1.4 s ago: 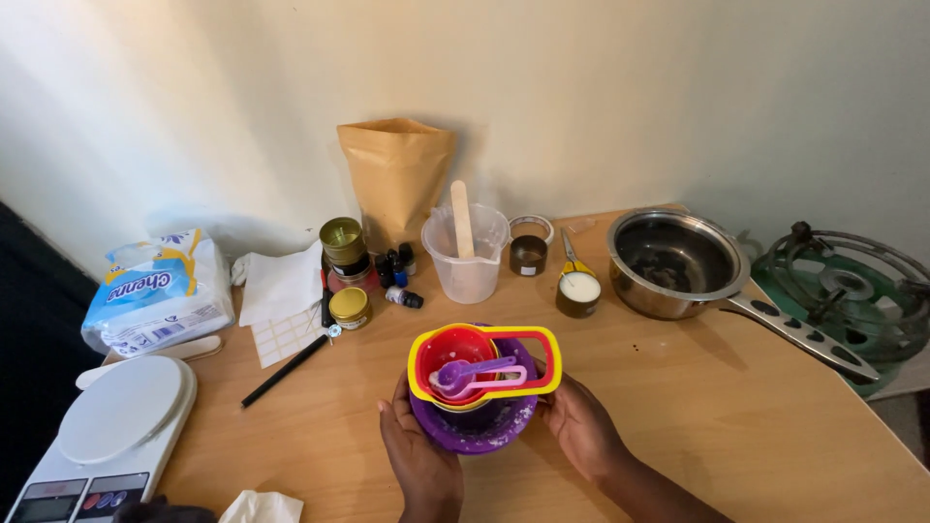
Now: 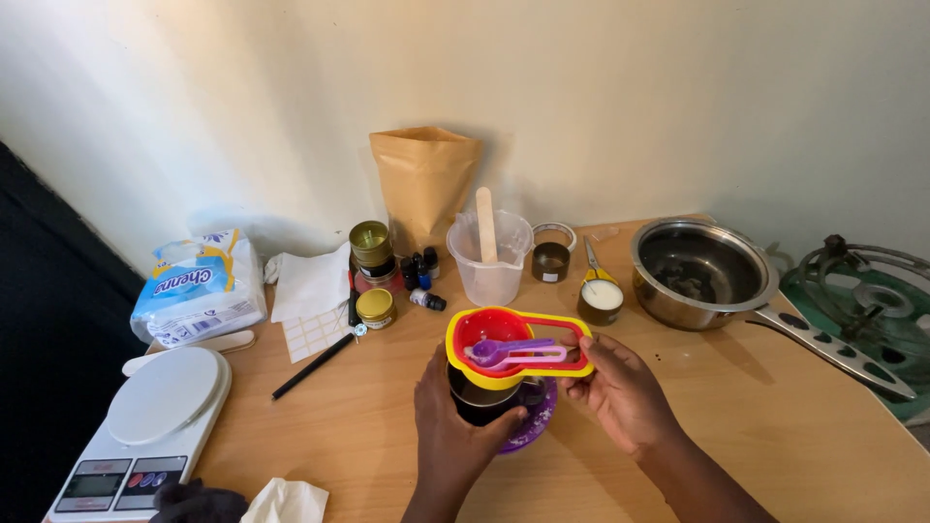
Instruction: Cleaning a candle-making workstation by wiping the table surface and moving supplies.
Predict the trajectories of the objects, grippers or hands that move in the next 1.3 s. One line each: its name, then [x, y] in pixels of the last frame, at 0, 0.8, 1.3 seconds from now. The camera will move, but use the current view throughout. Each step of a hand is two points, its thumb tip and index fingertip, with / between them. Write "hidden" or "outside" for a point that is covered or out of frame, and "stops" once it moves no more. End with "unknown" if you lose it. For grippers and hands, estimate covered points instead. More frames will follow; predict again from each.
stack of colorful measuring cups and spoons on a metal mug: [501, 359] [481, 369] [355, 357]
left hand: [524, 411]/[448, 341] [506, 409]/[417, 349] [391, 368]/[298, 376]
right hand: [586, 340]/[560, 339] [604, 354]/[554, 354] [578, 366]/[566, 360]

